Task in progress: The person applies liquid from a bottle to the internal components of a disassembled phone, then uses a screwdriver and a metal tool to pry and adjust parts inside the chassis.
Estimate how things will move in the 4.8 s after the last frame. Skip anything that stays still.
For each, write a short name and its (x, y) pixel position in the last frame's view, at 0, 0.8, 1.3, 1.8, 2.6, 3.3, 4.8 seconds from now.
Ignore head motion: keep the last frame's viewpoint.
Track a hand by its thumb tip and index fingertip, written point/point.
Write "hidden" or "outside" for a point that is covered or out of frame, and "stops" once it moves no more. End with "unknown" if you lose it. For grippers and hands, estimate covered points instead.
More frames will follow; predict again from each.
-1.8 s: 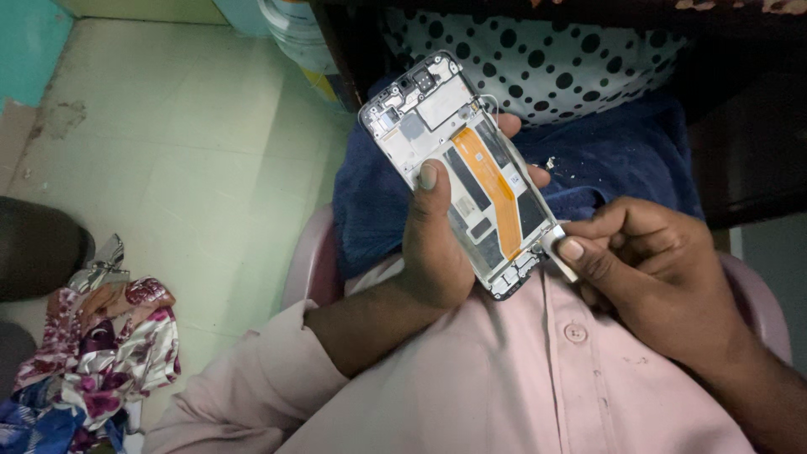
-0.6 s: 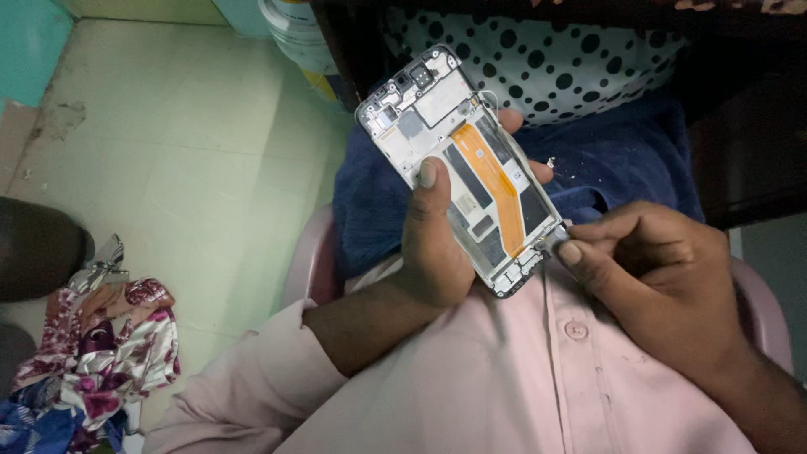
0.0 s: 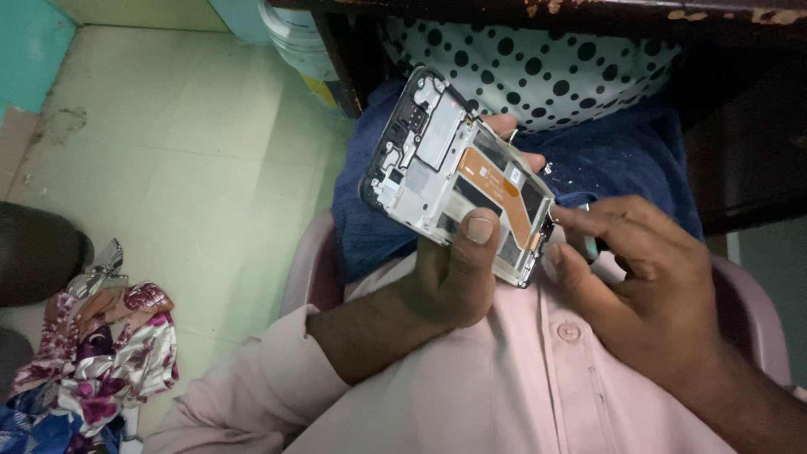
phone chassis with orange flex cable: (459, 179) (466, 180) (467, 175) (509, 182) (547, 172) (551, 167) (544, 170)
thin flat metal blade: (589, 246) (589, 252) (587, 252) (630, 215) (610, 207) (616, 218) (615, 219)
tiny phone component: hidden (549, 239) (547, 241) (598, 214) (577, 211) stops
left hand: (480, 217)/(488, 139) (481, 212)/(506, 147) (471, 177)/(499, 116) (510, 192)/(424, 107) (570, 222)/(559, 216) (573, 232)/(559, 224) (570, 233)/(555, 225)
right hand: (555, 255)/(556, 211) (555, 256)/(563, 244) (555, 260)/(562, 244) (603, 226)/(609, 218) (594, 224)/(587, 210) (593, 228)/(583, 219) (589, 224)/(578, 216)

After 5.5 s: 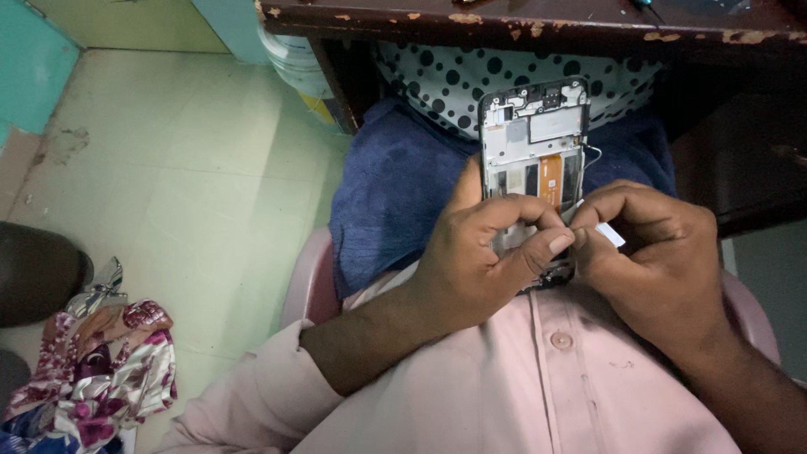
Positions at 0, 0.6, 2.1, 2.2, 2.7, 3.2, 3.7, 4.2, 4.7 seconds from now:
phone chassis with orange flex cable: (533, 183) (531, 184) (515, 194) (513, 194) (508, 194) (535, 219) (538, 176) (571, 239) (511, 197)
thin flat metal blade: (604, 231) (601, 233) hidden hidden hidden (680, 149) (628, 192) (581, 231) (539, 266)
left hand: (564, 245)/(550, 240) (563, 243)/(549, 239) (524, 208)/(532, 196) (520, 207)/(531, 195) (508, 207)/(515, 168) (529, 215)/(532, 147) (425, 192)/(494, 137) (499, 174)/(615, 218) (453, 172)/(536, 164)
right hand: (579, 235)/(576, 234) (577, 234)/(571, 231) outside outside outside (685, 159)/(701, 129) (628, 205)/(608, 201) (664, 98)/(646, 90) (556, 296)/(544, 252)

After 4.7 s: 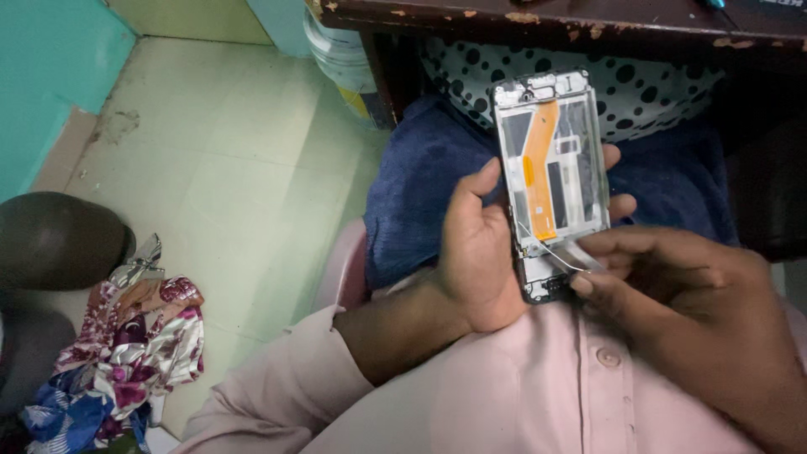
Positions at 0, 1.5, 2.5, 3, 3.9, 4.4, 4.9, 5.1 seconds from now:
phone chassis with orange flex cable: (552, 184) (604, 229) (603, 232) (603, 232) (590, 224) (587, 218) stops
thin flat metal blade: (576, 256) (562, 293) (560, 283) (560, 284) hidden hidden hidden hidden
left hand: (495, 156)/(582, 151) (559, 185)/(646, 217) (560, 198)/(617, 237) (560, 200)/(615, 239) (544, 190)/(627, 200) (541, 183)/(629, 206) (537, 182)/(616, 203) (536, 187)/(613, 198)
right hand: (593, 288)/(583, 243) (579, 323)/(588, 295) (583, 305)/(584, 270) (584, 304)/(581, 272) (548, 318)/(564, 298) (578, 310)/(583, 293) (542, 314)/(560, 301) (551, 323)/(571, 307)

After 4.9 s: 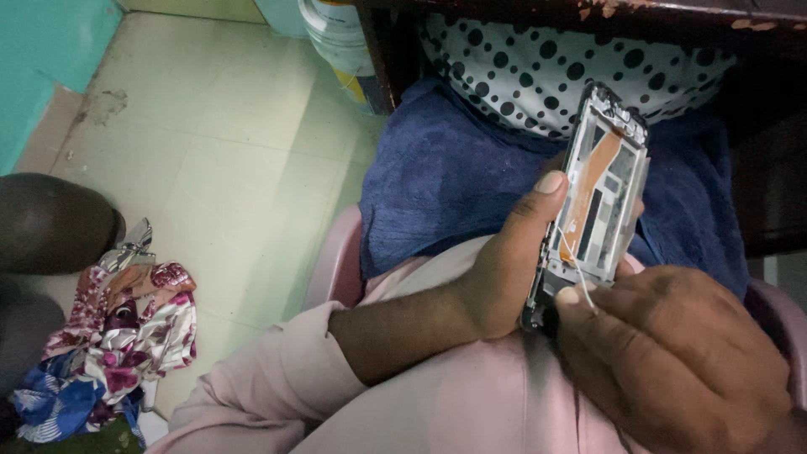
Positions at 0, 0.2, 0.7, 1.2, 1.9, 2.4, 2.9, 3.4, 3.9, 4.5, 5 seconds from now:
phone chassis with orange flex cable: (593, 208) (592, 207) (591, 206) (595, 209) (610, 230) (612, 227) (601, 214) (597, 216) (559, 168) (559, 147) (580, 250)
thin flat metal blade: hidden hidden hidden hidden hidden hidden hidden hidden (595, 280) (609, 286) outside
left hand: (547, 169)/(627, 193) (547, 174)/(624, 187) (542, 171)/(620, 184) (552, 176)/(621, 179) (573, 181)/(637, 212) (570, 190)/(626, 225) (562, 174)/(639, 208) (553, 187)/(635, 197) (477, 123)/(600, 110) (426, 105)/(596, 83) (557, 159)/(655, 198)
right hand: (551, 306)/(572, 292) (559, 315)/(582, 298) (553, 311)/(573, 292) (559, 321)/(578, 298) (584, 300)/(588, 266) (579, 291)/(582, 257) (556, 311)/(570, 279) (535, 317)/(559, 299) (611, 309)/(620, 274) (630, 309)/(642, 283) outside

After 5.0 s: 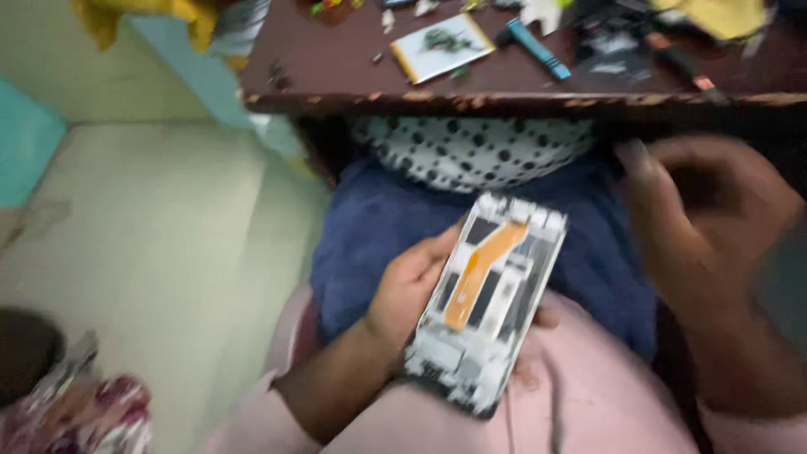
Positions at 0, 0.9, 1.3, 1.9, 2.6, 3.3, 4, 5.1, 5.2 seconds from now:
phone chassis with orange flex cable: (487, 303) (481, 321) (480, 323) (492, 325) (507, 325) (500, 317) (495, 309) (495, 317) (496, 316)
thin flat metal blade: (633, 156) (651, 76) (651, 76) (651, 76) hidden hidden hidden hidden hidden
black and orange screwdriver: (682, 63) (666, 65) (767, 22) (689, 222) (524, 353) (516, 361) (511, 362) stops
left hand: (456, 228)/(532, 252) (463, 267)/(529, 232) (462, 265)/(533, 232) (461, 263)/(530, 224) (468, 226)/(522, 229) (446, 216)/(506, 211) (434, 212)/(492, 204) (455, 227)/(490, 223) (456, 230)/(490, 224)
right hand: (648, 179)/(654, 178) (653, 80)/(669, 61) outside/(777, 5) (740, 223)/(740, 232) (537, 371)/(534, 328) (523, 372)/(528, 346) (528, 375)/(526, 341) (521, 387)/(523, 356) (521, 389)/(525, 360)

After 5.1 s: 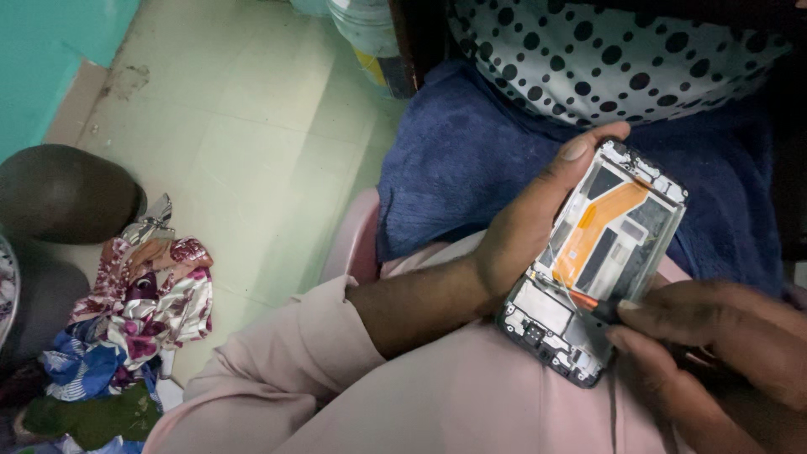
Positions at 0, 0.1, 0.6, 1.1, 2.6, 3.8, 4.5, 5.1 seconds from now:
phone chassis with orange flex cable: (594, 262) (597, 262) (595, 262) (598, 264) (573, 217) (587, 249) (592, 254) (560, 234)
black and orange screwdriver: (624, 318) (623, 317) (615, 318) (614, 318) (782, 330) (625, 315) (664, 326) (763, 198)
left hand: (573, 148)/(618, 152) (574, 151)/(619, 151) (576, 144)/(624, 146) (586, 156)/(624, 148) (540, 150)/(567, 94) (592, 173)/(629, 135) (617, 186)/(638, 138) (583, 156)/(630, 158)
right hand: (615, 344)/(627, 311) (614, 346)/(629, 316) (601, 344)/(623, 318) (598, 347)/(619, 317) (684, 338)/(701, 270) (560, 304)/(601, 252) (594, 298)/(626, 267) outside

